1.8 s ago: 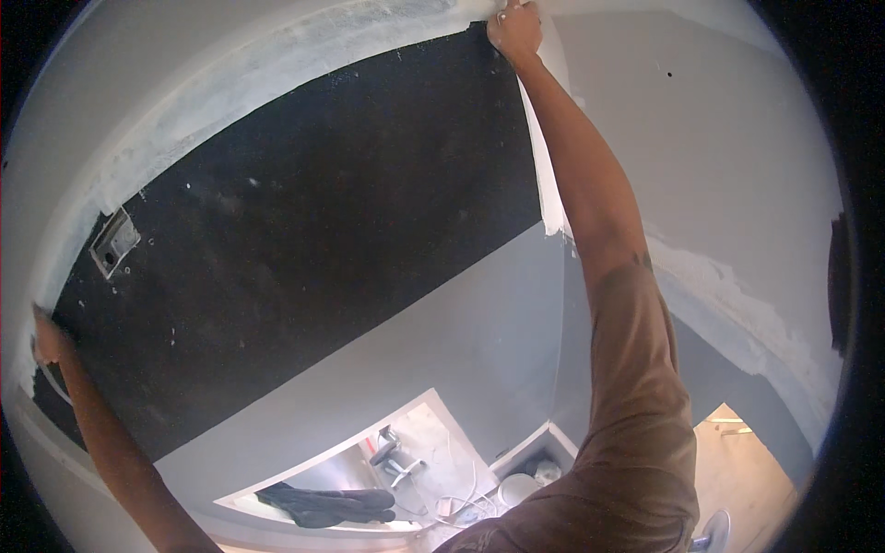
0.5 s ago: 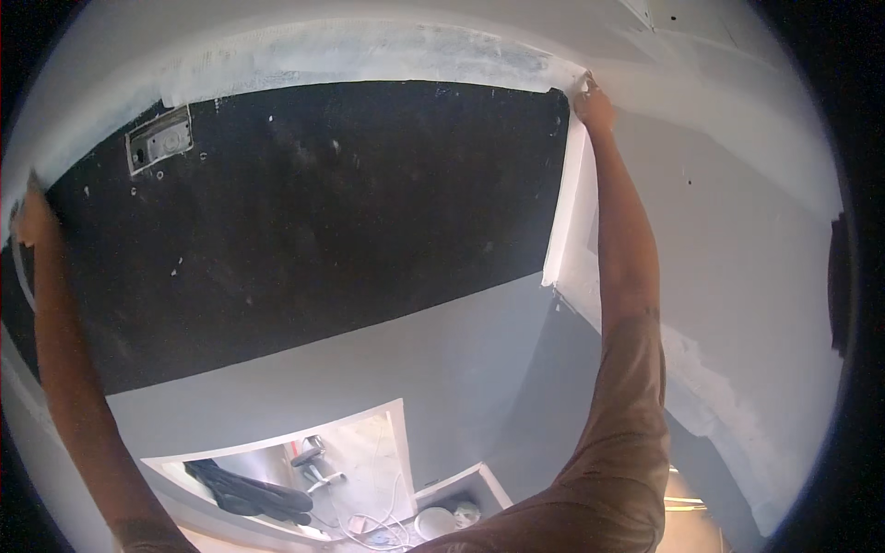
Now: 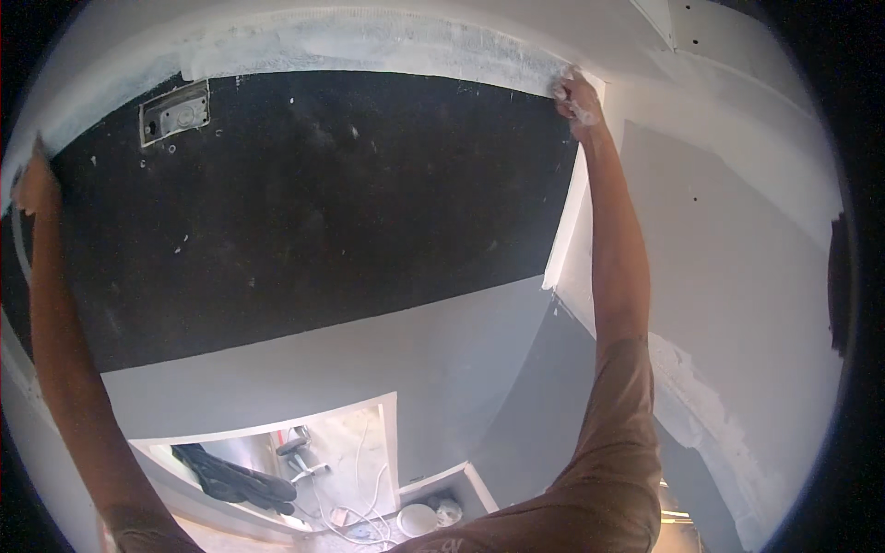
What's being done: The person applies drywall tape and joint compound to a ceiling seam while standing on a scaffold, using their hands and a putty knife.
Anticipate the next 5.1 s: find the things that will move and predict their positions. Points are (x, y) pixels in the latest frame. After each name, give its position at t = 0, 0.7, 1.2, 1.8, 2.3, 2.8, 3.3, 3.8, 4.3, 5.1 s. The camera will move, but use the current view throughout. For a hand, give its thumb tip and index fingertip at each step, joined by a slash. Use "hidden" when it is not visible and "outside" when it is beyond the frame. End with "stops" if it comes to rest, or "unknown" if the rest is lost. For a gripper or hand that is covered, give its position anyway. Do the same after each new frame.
white mesh drywall tape strip: (221, 50) (218, 46) (192, 55) (167, 51) (150, 57) (181, 55) (169, 55) (187, 46) (209, 39) (263, 19)
left hand: (43, 142)/(23, 170) (40, 141)/(28, 161) (44, 134)/(33, 148) (39, 144)/(37, 147) (33, 146)/(29, 149) (43, 135)/(34, 152) (26, 155)/(24, 163) unknown
right hand: (566, 75)/(558, 66) (573, 82)/(571, 61) (497, 48)/(512, 39) (146, 103)/(138, 67) (116, 117)/(100, 87) (90, 130)/(73, 106) (65, 155)/(46, 138) (60, 165)/(43, 147) (66, 161)/(52, 140) unknown

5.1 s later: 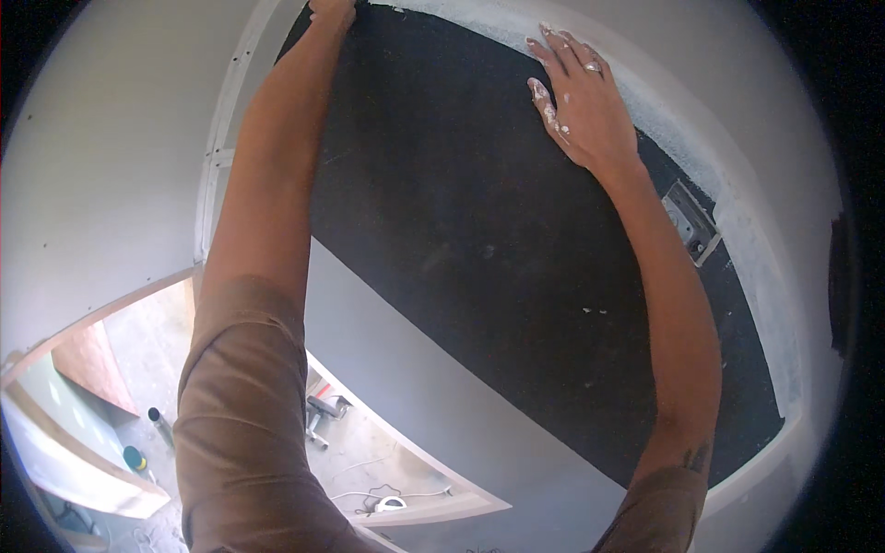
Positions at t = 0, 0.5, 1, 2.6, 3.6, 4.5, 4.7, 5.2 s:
white mesh drywall tape strip: (691, 160) (699, 169) (700, 167) (695, 166) (702, 173) (706, 174) stops
left hand: outside outside outside outside (502, 40)/(513, 13) (531, 55)/(546, 24) (537, 50)/(549, 15) (609, 111)/(620, 67)

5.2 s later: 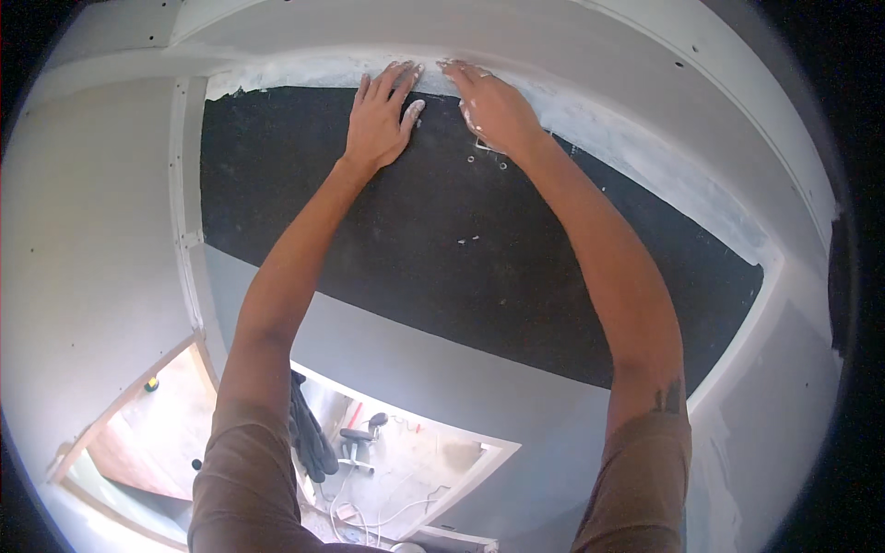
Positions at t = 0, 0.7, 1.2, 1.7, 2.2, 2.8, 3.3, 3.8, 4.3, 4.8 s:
white mesh drywall tape strip: (519, 94) (536, 100) (525, 99) (527, 98) (542, 104) (551, 104) (559, 104) (571, 111) (572, 106) (584, 111)
left hand: (425, 99)/(421, 67) (528, 124)/(550, 94) (518, 131)/(536, 97) (596, 158)/(615, 126) (631, 175)/(649, 144) unknown
right hand: (465, 100)/(452, 68) (501, 499)/(505, 485) outside/(522, 552) outside outside outside outside outside outside outside

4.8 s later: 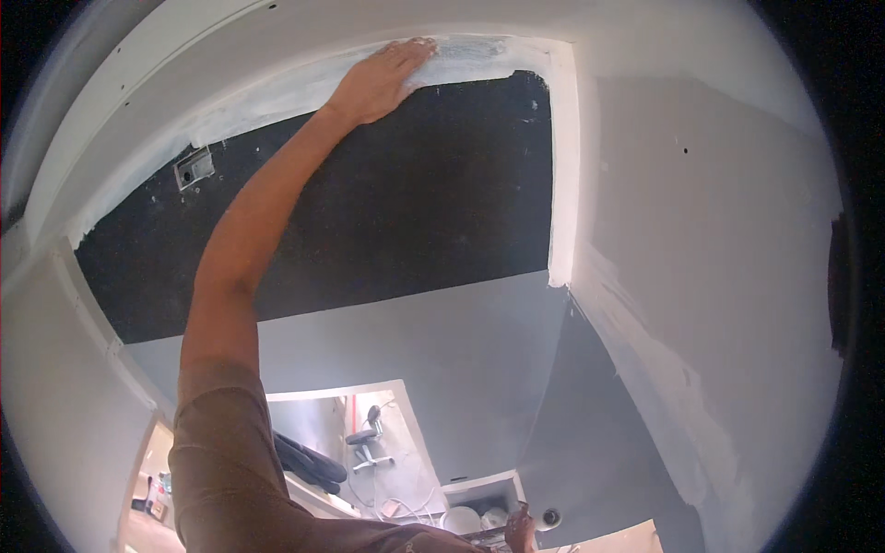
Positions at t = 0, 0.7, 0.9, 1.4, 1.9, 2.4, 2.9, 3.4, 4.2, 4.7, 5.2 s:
white mesh drywall tape strip: (188, 127) (198, 132) (197, 130) (223, 112) (230, 99) (232, 94) (219, 108) (198, 121) (275, 76) (282, 70) (281, 69)
left hand: (418, 78)/(429, 43) (203, 157)/(202, 124) (162, 180)/(154, 153) (108, 203)/(99, 204) (110, 187)/(95, 201) (104, 192)/(91, 207) (105, 196)/(91, 207) (123, 191)/(113, 184) (90, 212)/(84, 215) (86, 217)/(79, 220) (82, 220)/(77, 222)
right hand: (508, 517)/(519, 503) (499, 482)/(504, 466) (484, 466)/(489, 448) (462, 417)/(465, 397) (496, 465)/(500, 451) (328, 288)/(318, 263) (250, 242)/(235, 216) (252, 242)/(237, 218) (249, 244)/(240, 217) stops

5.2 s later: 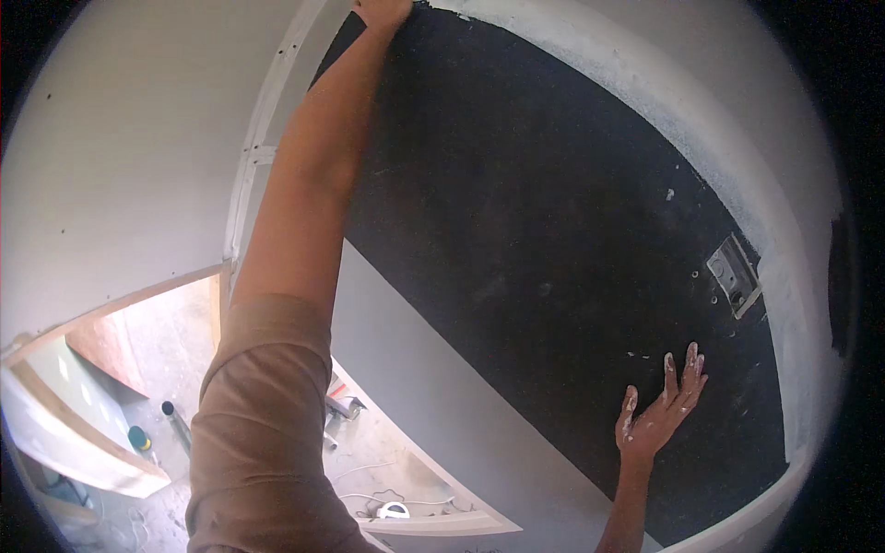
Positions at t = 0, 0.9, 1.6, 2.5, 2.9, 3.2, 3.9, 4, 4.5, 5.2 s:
white mesh drywall tape strip: (747, 221) (733, 205) (735, 207) (737, 209) (736, 208) (732, 205) (742, 211) (741, 211) (759, 243) hidden
left hand: outside (452, 2)/outside (449, 3)/outside (518, 34)/(507, 8) (553, 44)/(541, 15) (577, 65)/(570, 38) (586, 82)/(601, 55) (596, 91)/(608, 62) (691, 224)/(719, 183) outside

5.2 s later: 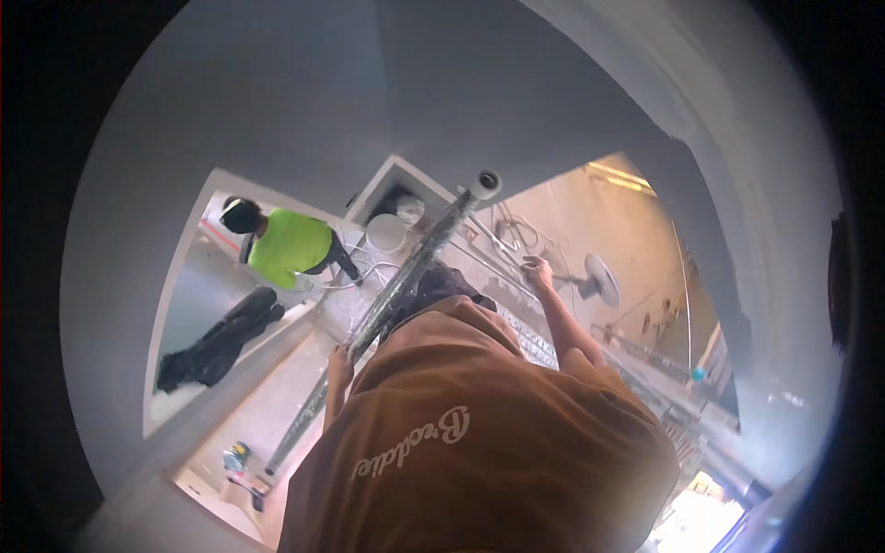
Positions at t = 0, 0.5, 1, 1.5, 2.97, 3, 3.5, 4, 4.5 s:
wide metal skimming blade: hidden (560, 377) (560, 377) (560, 377) (560, 377) (560, 377) (559, 373) (561, 385) (620, 368)
compound-covered putty knife: hidden hidden hidden hidden (556, 380) (556, 380) (556, 381) (553, 395) (620, 365)
left hand: (350, 345)/(348, 343) (387, 263)/(384, 261) (418, 229)/(403, 217) (407, 223)/(397, 206) (497, 310)/(486, 302) (496, 310)/(485, 301) (491, 315)/(481, 309) (529, 328)/(522, 322) (589, 353)/(583, 345)
right hand: (520, 263)/(520, 254) (504, 327)/(513, 332) (469, 394)/(469, 394) (449, 414)/(450, 411) (548, 390)/(548, 390) (548, 391)/(548, 391) (544, 389)/(548, 389) (542, 393)/(546, 393) (610, 386)/(609, 386)

